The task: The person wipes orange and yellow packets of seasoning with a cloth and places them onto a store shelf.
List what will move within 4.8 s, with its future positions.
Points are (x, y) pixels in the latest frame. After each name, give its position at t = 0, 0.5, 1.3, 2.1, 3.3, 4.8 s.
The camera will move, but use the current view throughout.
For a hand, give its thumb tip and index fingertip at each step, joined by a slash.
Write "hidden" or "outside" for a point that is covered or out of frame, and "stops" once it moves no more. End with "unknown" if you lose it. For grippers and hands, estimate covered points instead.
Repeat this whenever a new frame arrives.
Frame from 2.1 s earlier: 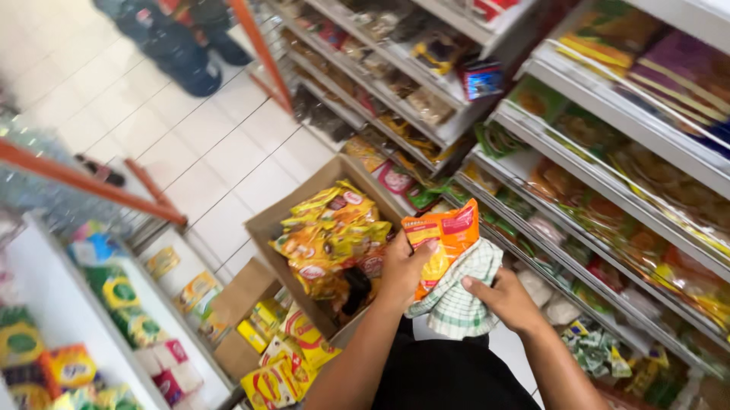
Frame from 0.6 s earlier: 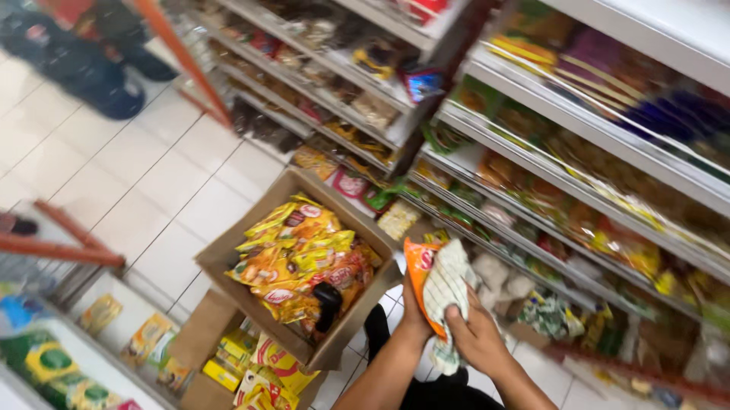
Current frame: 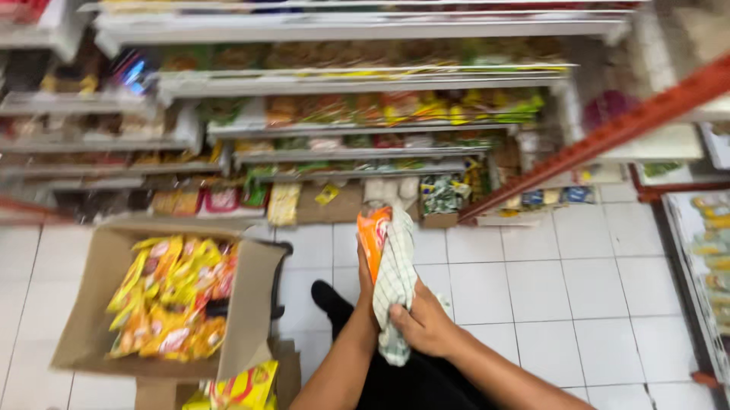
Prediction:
orange Sajiku seasoning packet: (376, 245) (518, 313) (474, 287) (488, 296) (474, 277) (476, 271)
white and green checked cloth: (397, 279) (485, 302) (504, 309) (523, 269) (503, 304) (514, 279)
left hand: (361, 245)/(392, 227) (542, 300)/(531, 241) (470, 280)/(474, 267) (475, 273)/(498, 270) (432, 256)/(464, 248) (459, 232)/(497, 221)
right hand: (394, 307)/(389, 267) (508, 277)/(489, 261) (493, 291)/(492, 279) (519, 263)/(509, 248) (507, 262)/(483, 261) (510, 274)/(498, 232)

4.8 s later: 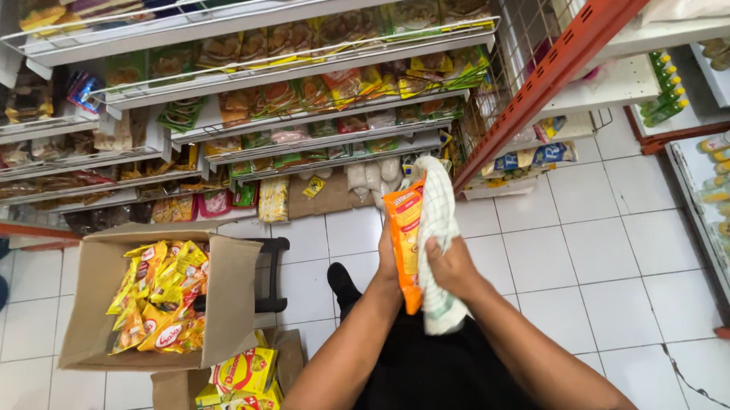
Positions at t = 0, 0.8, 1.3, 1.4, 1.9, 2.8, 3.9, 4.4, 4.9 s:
orange Sajiku seasoning packet: (408, 241) (499, 256) (453, 242) (454, 245) (464, 273) (461, 270) (425, 263) (436, 263) (419, 240)
white and green checked cloth: (439, 245) (449, 293) (481, 266) (491, 258) (512, 254) (492, 237) (463, 276) (472, 274) (501, 224)
left hand: (387, 206)/(426, 191) (508, 293)/(497, 212) (426, 265)/(448, 227) (429, 262)/(443, 231) (453, 276)/(456, 272) (452, 263)/(459, 259) (414, 254)/(427, 247) (418, 254)/(432, 247) (402, 242)/(415, 233)
right hand: (428, 240)/(427, 202) (496, 278)/(478, 215) (502, 221)/(497, 217) (505, 220)/(508, 218) (547, 207)/(528, 209) (544, 186)/(509, 204) (458, 242)/(447, 239) (487, 226)/(460, 231) (531, 236)/(519, 214)

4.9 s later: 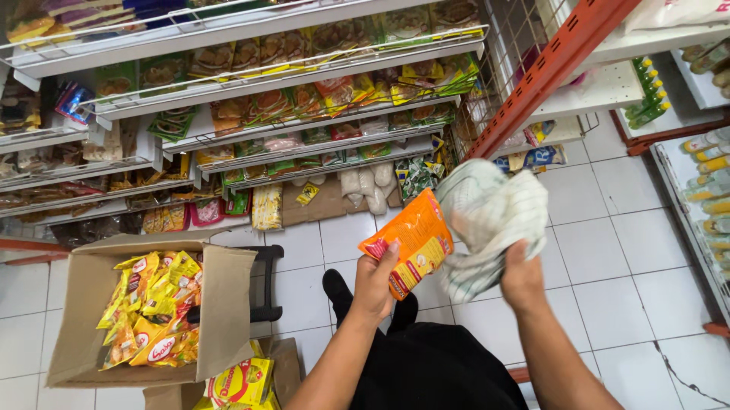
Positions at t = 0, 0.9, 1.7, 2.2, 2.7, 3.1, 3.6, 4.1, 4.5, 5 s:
orange Sajiku seasoning packet: (411, 244) (445, 263) (445, 262) (435, 254) (425, 243) (439, 254) (395, 233) (435, 229) (412, 252) (443, 249)
white and green checked cloth: (490, 225) (462, 245) (464, 247) (444, 275) (441, 298) (481, 288) (496, 230) (453, 215) (431, 240) (444, 278)
left hand: (393, 245)/(406, 237) (429, 259)/(428, 214) (434, 262)/(418, 212) (444, 264)/(405, 204) (416, 247)/(395, 207) (387, 228)/(406, 221) (381, 233)/(395, 223) (442, 274)/(430, 228) (401, 237)/(384, 203) (440, 259)/(408, 203)
right hand: (520, 237)/(508, 215) (484, 248)/(434, 225) (495, 256)/(435, 214) (474, 237)/(422, 220) (434, 260)/(424, 242) (479, 241)/(463, 227) (521, 234)/(492, 220) (477, 223)/(429, 200) (446, 253)/(406, 235) (470, 237)/(420, 217)

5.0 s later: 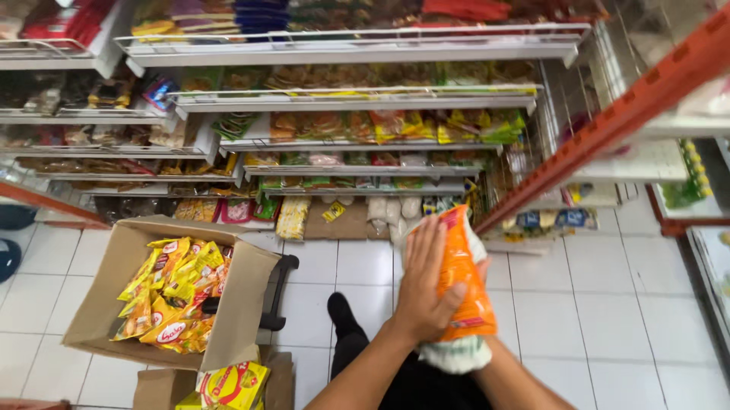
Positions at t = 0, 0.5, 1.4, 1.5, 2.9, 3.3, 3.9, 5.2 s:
orange Sajiku seasoning packet: (461, 277) (364, 290) (212, 296) (202, 293) (203, 312) (248, 283) (210, 297) (393, 332)
white and green checked cloth: (456, 307) (403, 275) (198, 296) (194, 294) (213, 292) (244, 258) (206, 283) (432, 327)
left hand: (459, 283)/(436, 226) (344, 288)/(367, 251) (195, 304)/(220, 273) (180, 302)/(204, 269) (214, 314)/(225, 291) (241, 300)/(266, 279) (185, 305)/(213, 282) (410, 327)/(415, 324)
right hand: (489, 271)/(441, 245) (378, 301)/(371, 259) (183, 354)/(188, 295) (176, 336)/(189, 277) (186, 339)/(195, 306) (245, 262)/(255, 257) (191, 302)/(202, 272) (462, 270)/(441, 292)

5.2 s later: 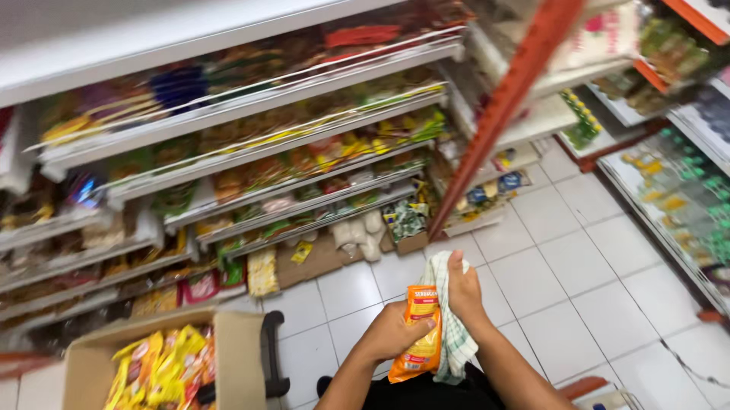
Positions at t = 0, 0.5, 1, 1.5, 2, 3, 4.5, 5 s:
orange Sajiku seasoning packet: (420, 334) (489, 332) (529, 277) (534, 242) (555, 219) (612, 204) (540, 294) (482, 316)
white and green checked cloth: (451, 315) (512, 236) (569, 251) (552, 200) (589, 217) (635, 191) (512, 246) (450, 281)
left hand: (433, 321)/(436, 317) (515, 310)/(508, 303) (559, 265)/(544, 265) (558, 236)/(549, 241) (564, 210)/(586, 209) (637, 194)/(645, 193) (531, 257)/(525, 246) (471, 286)/(466, 278)
right hand: (456, 251)/(444, 280) (511, 263)/(512, 260) (592, 220)/(566, 239) (586, 219)/(566, 230) (680, 230)/(635, 233) (693, 152)/(675, 179) (494, 207)/(500, 228) (443, 260)/(449, 264)

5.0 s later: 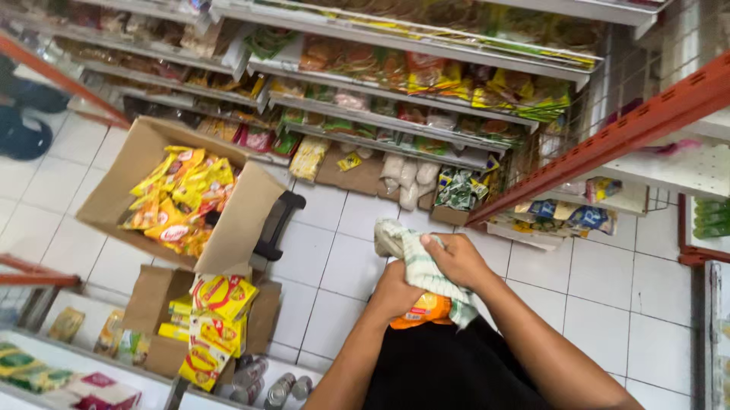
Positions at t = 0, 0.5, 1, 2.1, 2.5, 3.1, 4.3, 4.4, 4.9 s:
orange Sajiku seasoning packet: (422, 309) (425, 280) (382, 256) (361, 238) (337, 234) (302, 243) (177, 297) (166, 282) (236, 179)
white and green checked cloth: (422, 264) (421, 221) (415, 224) (390, 212) (371, 228) (313, 296) (230, 224) (209, 217) (149, 195)
left hand: (432, 279)/(435, 271) (425, 269)/(423, 259) (381, 243)/(398, 231) (345, 253)/(363, 224) (292, 255)/(311, 231) (295, 262)/(322, 223) (123, 315)/(143, 266) (114, 296)/(140, 249) (193, 155)/(240, 149)
right hand: (428, 243)/(433, 252) (465, 174)/(457, 200) (409, 238)/(408, 220) (392, 205)/(374, 201) (382, 224)/(376, 216) (339, 303)/(326, 253) (222, 192)/(233, 206) (210, 203)/(228, 209) (255, 186)/(260, 186)

